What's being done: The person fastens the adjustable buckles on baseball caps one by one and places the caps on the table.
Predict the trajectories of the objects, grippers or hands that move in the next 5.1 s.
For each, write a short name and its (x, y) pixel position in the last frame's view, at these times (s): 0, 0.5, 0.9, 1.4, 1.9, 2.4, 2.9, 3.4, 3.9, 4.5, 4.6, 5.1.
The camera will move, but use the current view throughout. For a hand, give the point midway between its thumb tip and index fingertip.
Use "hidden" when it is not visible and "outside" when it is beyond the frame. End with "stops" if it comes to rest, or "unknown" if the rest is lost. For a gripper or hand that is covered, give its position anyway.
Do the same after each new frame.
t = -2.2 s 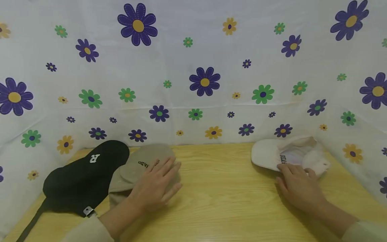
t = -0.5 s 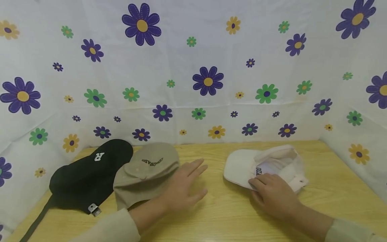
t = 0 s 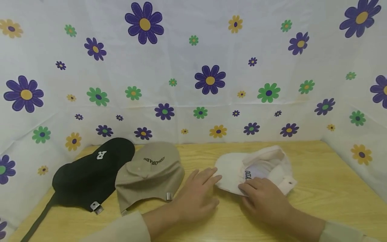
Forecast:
white Colorado baseball cap: (254, 171) (243, 177) (243, 176) (244, 177) (244, 176) (239, 171) (230, 172) (218, 181) (230, 184) (225, 173) stops
left hand: (212, 184) (206, 185) (208, 184) (207, 185) (206, 184) (202, 164) (197, 163) (196, 164) (192, 162) (194, 160) (194, 159) (202, 167)
right hand: (232, 188) (227, 194) (230, 192) (227, 191) (230, 193) (234, 187) (229, 190) (229, 197) (242, 176) (239, 166) (237, 167) (234, 171)

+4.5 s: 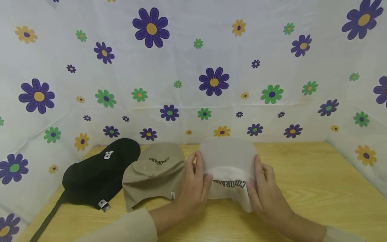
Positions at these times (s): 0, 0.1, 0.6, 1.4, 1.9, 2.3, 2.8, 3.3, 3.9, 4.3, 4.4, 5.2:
white Colorado baseball cap: (229, 172) (229, 172) (229, 171) (231, 171) (230, 168) (228, 166) (225, 164) (226, 165) (224, 165) (225, 167) (225, 167) (229, 172)
left hand: (198, 159) (199, 159) (206, 167) (205, 167) (206, 166) (208, 169) (213, 176) (209, 181) (204, 175) stops
right hand: (243, 165) (241, 167) (238, 171) (239, 173) (238, 170) (238, 169) (232, 178) (231, 184) (236, 185) (232, 188) (233, 189) (240, 186)

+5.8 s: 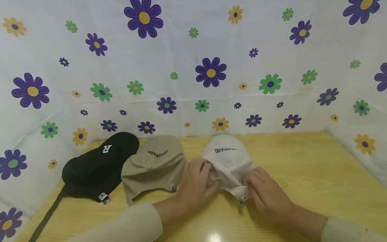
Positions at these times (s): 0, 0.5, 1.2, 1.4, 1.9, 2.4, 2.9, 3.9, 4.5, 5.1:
left hand: (208, 172) (208, 170) (207, 170) (207, 170) (205, 170) (202, 180) (207, 184) (204, 187) (219, 201) (215, 190)
right hand: (238, 180) (236, 180) (230, 194) (231, 193) (230, 190) (230, 191) (229, 189) (231, 185) stops

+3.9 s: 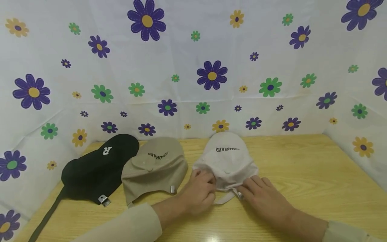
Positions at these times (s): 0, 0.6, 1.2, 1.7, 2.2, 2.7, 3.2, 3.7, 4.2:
left hand: (205, 189) (220, 203) (216, 193) (214, 194) (218, 195) (220, 189) (215, 197) (216, 203) (217, 200)

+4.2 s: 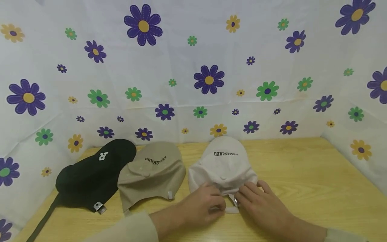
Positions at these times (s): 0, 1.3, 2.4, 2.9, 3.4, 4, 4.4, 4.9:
left hand: (215, 206) (214, 199) (217, 196) (218, 196) (217, 195) (217, 195) (218, 195) (214, 197)

